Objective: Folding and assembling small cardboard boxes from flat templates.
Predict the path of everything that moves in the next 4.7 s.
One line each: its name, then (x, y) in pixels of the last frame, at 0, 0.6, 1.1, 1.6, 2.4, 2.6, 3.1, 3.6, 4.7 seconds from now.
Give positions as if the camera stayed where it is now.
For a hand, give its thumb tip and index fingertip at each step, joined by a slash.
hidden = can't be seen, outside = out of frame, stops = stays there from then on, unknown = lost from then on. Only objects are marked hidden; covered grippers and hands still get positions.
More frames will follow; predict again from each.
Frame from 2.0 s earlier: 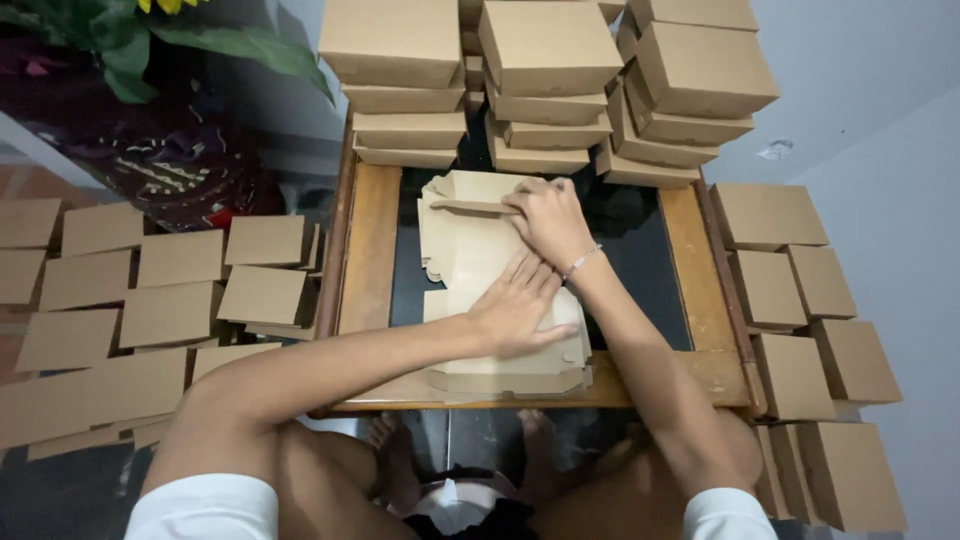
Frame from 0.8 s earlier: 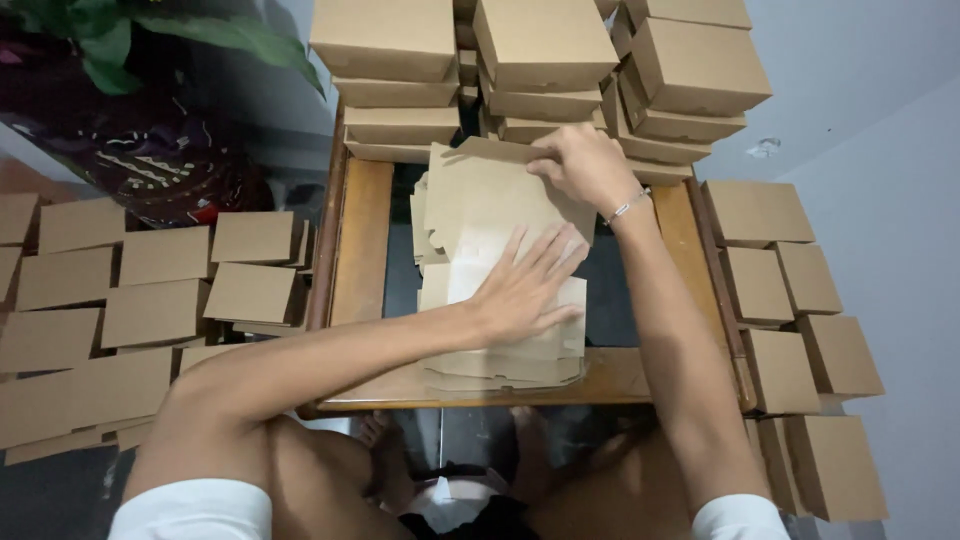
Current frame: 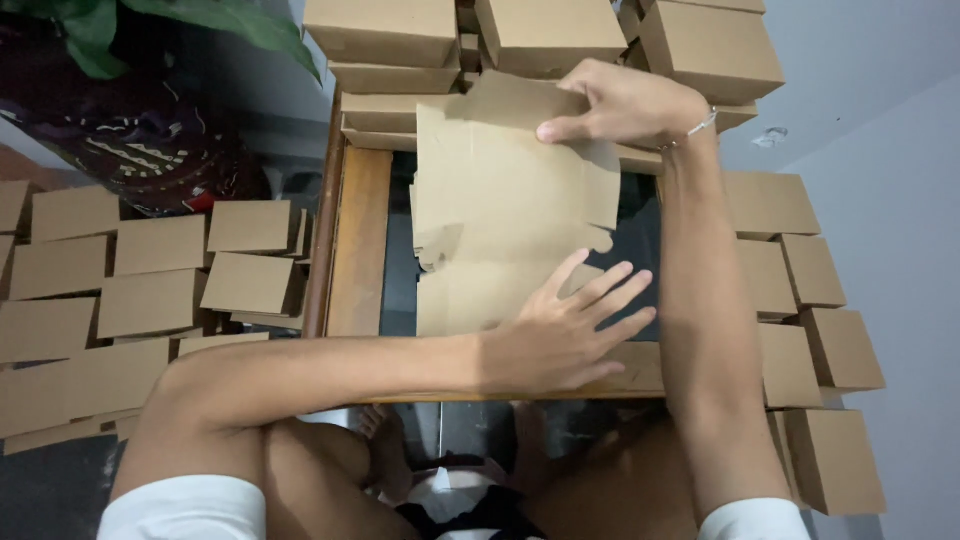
flat brown cardboard box template: (513, 240) (514, 240) (587, 253) (617, 236) (657, 205) (616, 213) (485, 208) (486, 229) (482, 246)
left hand: (620, 363)/(647, 305) (598, 411)/(624, 361) (601, 527)/(612, 525) outside/(529, 502) (493, 329)/(511, 279) (491, 323)/(499, 280) (509, 435)/(493, 401) (511, 293)/(508, 231) (502, 265)/(489, 233)
right hand: (547, 140)/(596, 130) (552, 145)/(596, 141) (693, 174)/(701, 171) (726, 149)/(730, 114) (752, 104)/(753, 77) (684, 102)/(684, 83) (530, 140)/(527, 146) (532, 149)/(510, 150) (517, 247)/(506, 225)

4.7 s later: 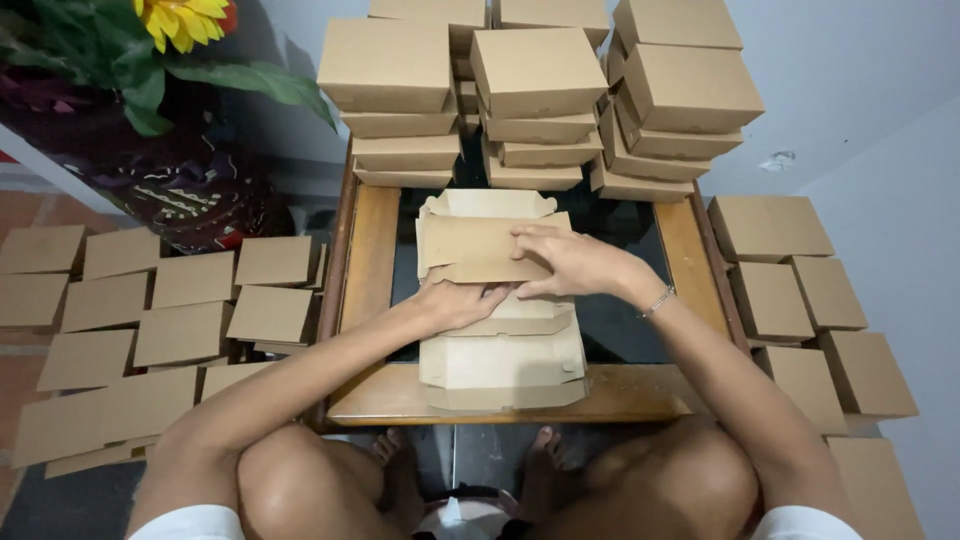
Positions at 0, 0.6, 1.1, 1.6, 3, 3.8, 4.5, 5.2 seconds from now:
left hand: (513, 284)/(502, 255) (526, 295)/(514, 254) (496, 273)/(487, 225) (493, 275)/(483, 227) (488, 273)/(477, 207) (487, 274)/(470, 204) (490, 273)/(470, 203) (482, 269)/(468, 206)
right hand: (526, 267)/(516, 247) (514, 275)/(508, 237) (522, 277)/(526, 232) (528, 261)/(534, 227) (483, 262)/(488, 229) (511, 265)/(522, 224) (477, 261)/(481, 217) (508, 251)/(509, 219)

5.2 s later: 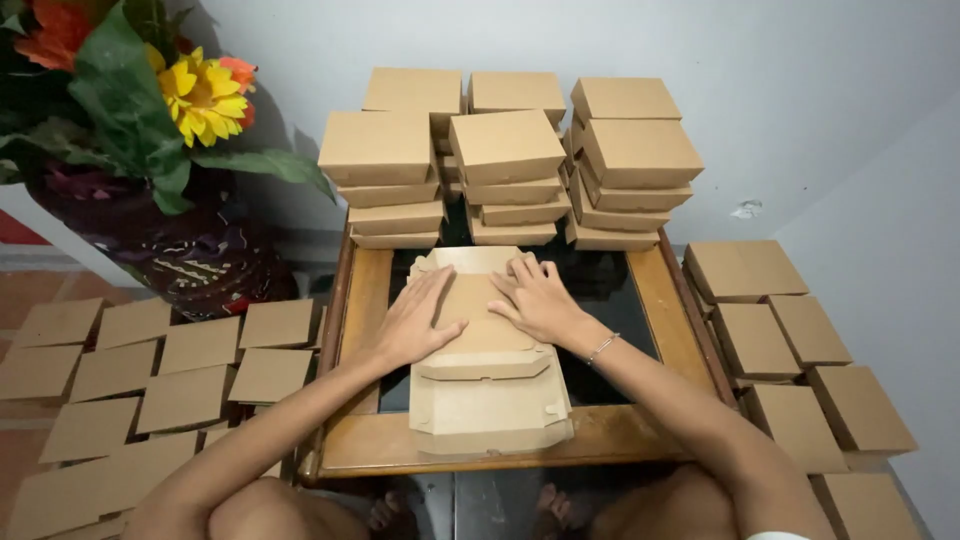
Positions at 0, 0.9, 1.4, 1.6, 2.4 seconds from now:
left hand: (464, 324)/(450, 266) (468, 333)/(453, 269) (468, 330)/(452, 277) (469, 334)/(451, 277) (470, 376)/(470, 286)
right hand: (488, 306)/(490, 276) (476, 298)/(484, 278) (484, 304)/(486, 274) (494, 304)/(502, 277) (493, 367)/(494, 300)

